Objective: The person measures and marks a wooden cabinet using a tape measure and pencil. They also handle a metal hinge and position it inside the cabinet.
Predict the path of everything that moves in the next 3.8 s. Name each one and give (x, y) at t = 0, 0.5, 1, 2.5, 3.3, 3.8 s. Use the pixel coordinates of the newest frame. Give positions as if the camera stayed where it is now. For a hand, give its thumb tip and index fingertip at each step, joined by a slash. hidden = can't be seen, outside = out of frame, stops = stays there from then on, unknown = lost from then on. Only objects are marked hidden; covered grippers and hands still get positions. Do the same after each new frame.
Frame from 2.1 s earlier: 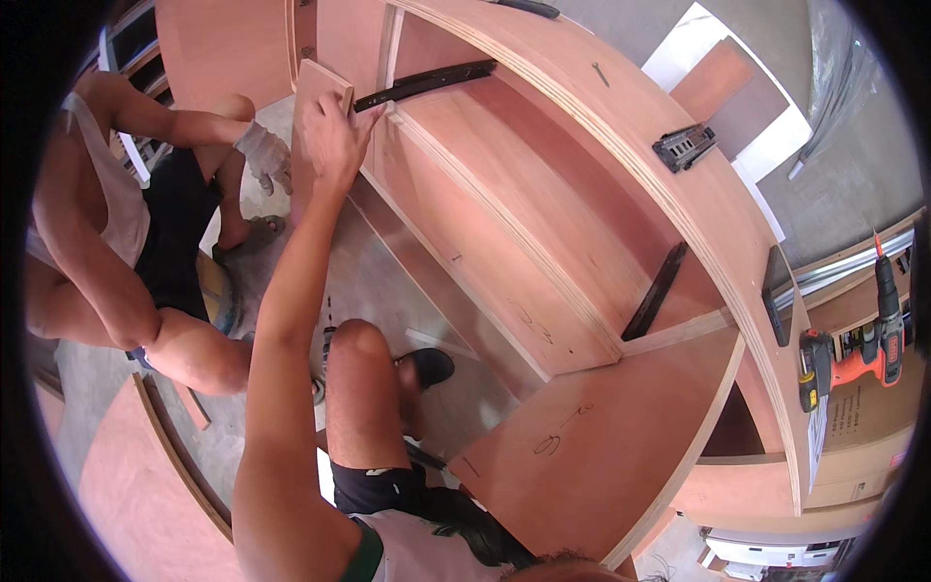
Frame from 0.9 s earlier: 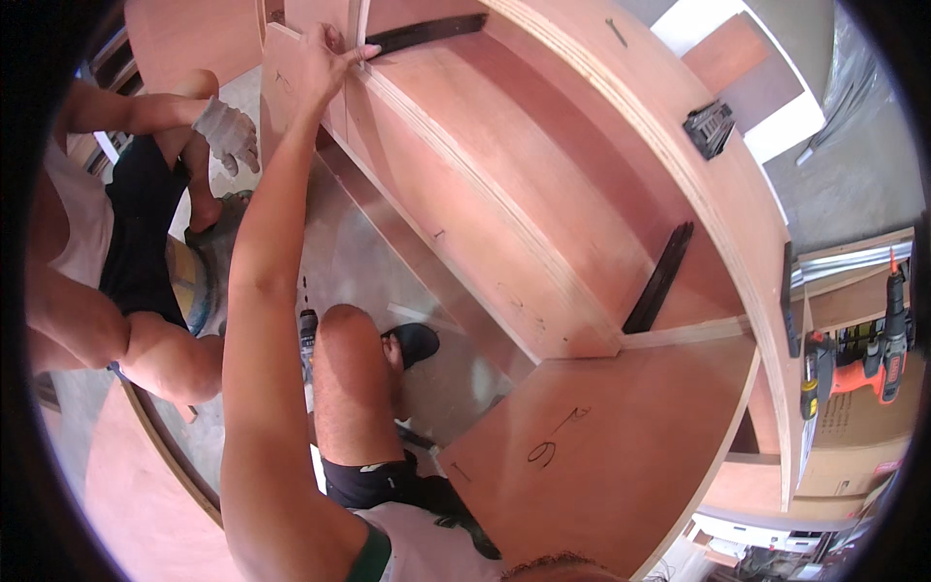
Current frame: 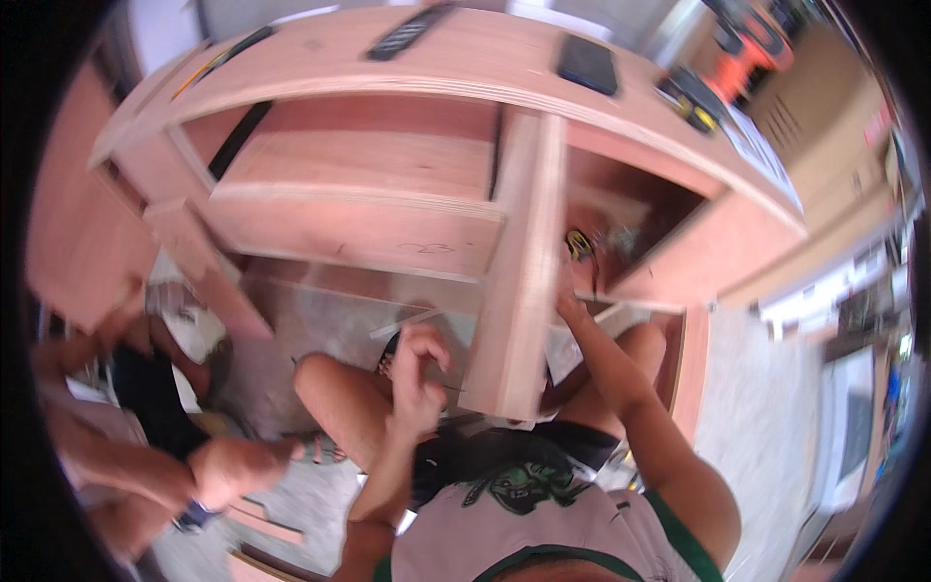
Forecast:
yellow and black tape measure: (577, 244) (554, 239) (648, 351) (515, 349) (525, 365) (650, 330)
plywood cabinet door marked 26: (521, 276) (532, 264) (589, 257) (576, 221) stops
left hand: (451, 373)/(432, 345) (563, 397)/(545, 388) (617, 368)/(604, 351) (496, 346)/(491, 349) (484, 344)/(480, 347) (209, 256)/(216, 252)
right hand: (524, 268)/(533, 249) (536, 257)/(550, 235) (659, 342)/(647, 323) (508, 357)/(504, 326) (525, 377)/(516, 348) (664, 341)/(662, 321)

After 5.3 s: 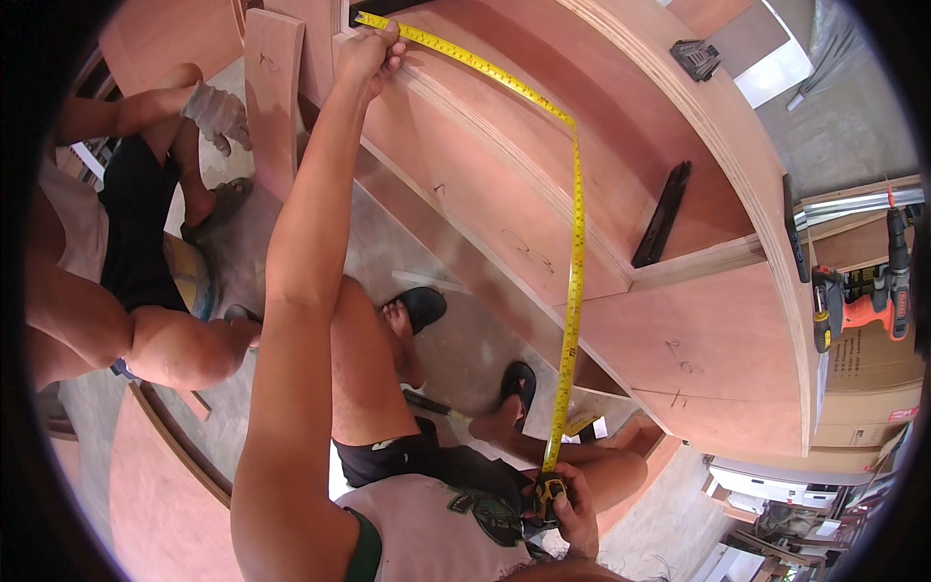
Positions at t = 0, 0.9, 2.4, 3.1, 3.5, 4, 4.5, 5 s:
yellow and black tape measure: (550, 495) (553, 497) (575, 482) (619, 471) (616, 461) (579, 472) (587, 470) (591, 465)
left hand: (395, 25)/(399, 33) (396, 16)/(399, 27) (410, 50)/(391, 35) (399, 43)/(388, 29) stops
right hand: (555, 497)/(552, 467) (530, 499)/(539, 472) (557, 478)/(571, 460) (601, 467)/(612, 452) (602, 456)/(614, 442) (560, 471)/(574, 452) (571, 470)/(581, 452) (578, 461)/(587, 445)

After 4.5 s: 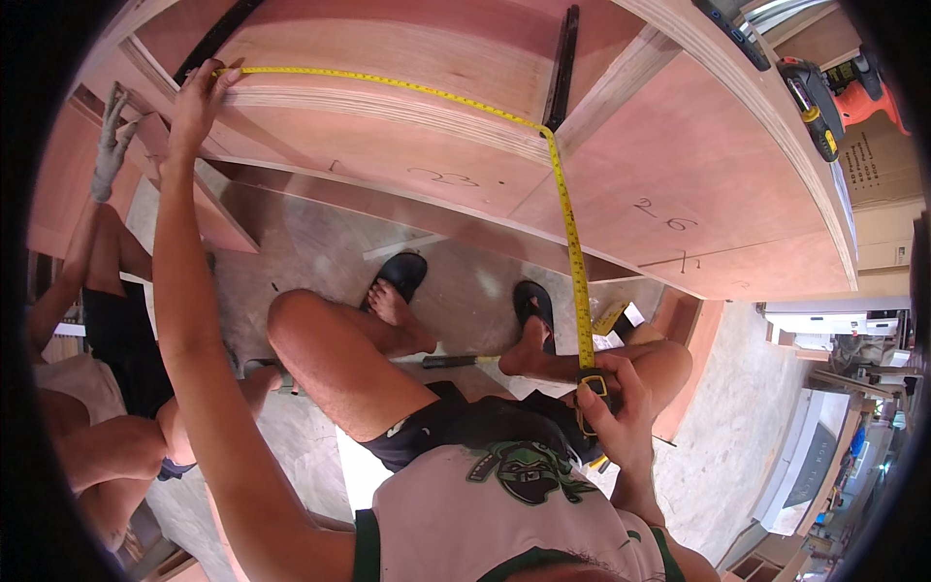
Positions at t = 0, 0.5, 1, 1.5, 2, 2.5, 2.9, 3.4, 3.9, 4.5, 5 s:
yellow and black tape measure: (594, 388) (596, 381) (581, 379) (573, 381) (574, 379) (572, 380) (579, 376) (578, 376) stops
right hand: (581, 391)/(592, 364) (583, 379)/(593, 355) (566, 384)/(584, 356) (557, 388)/(578, 359) (556, 385)/(580, 354) (554, 386)/(575, 355) (560, 381)/(582, 354) (558, 382)/(579, 355) (556, 382)/(578, 355) (557, 381)/(578, 355) (554, 388)/(576, 356)

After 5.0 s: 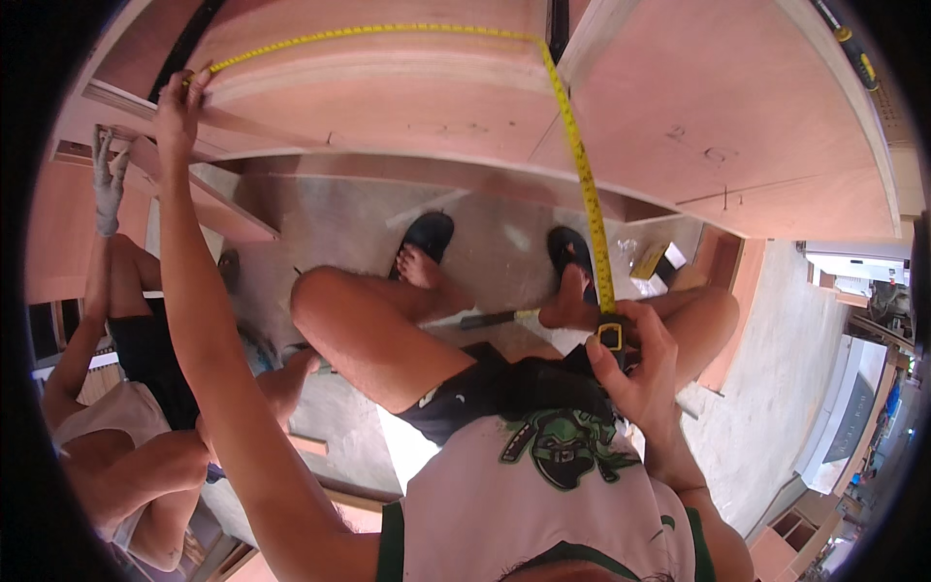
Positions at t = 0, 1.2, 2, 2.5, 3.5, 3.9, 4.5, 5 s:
right hand: (593, 347)/(615, 309) (602, 341)/(626, 303) (604, 339)/(627, 304) (603, 339)/(626, 306) (602, 339)/(625, 303) (601, 340)/(624, 304) (603, 337)/(625, 303) (607, 334)/(628, 303)

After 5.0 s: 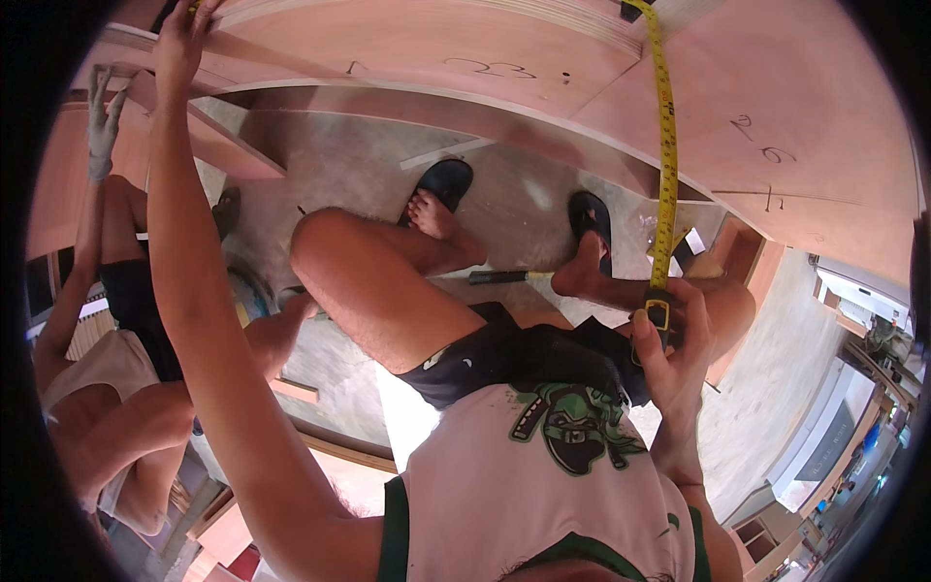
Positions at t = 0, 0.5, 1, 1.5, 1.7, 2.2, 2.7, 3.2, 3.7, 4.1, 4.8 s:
left hand: (212, 0)/outside outside/(204, 4) outside/(215, 0) outside outside outside stops

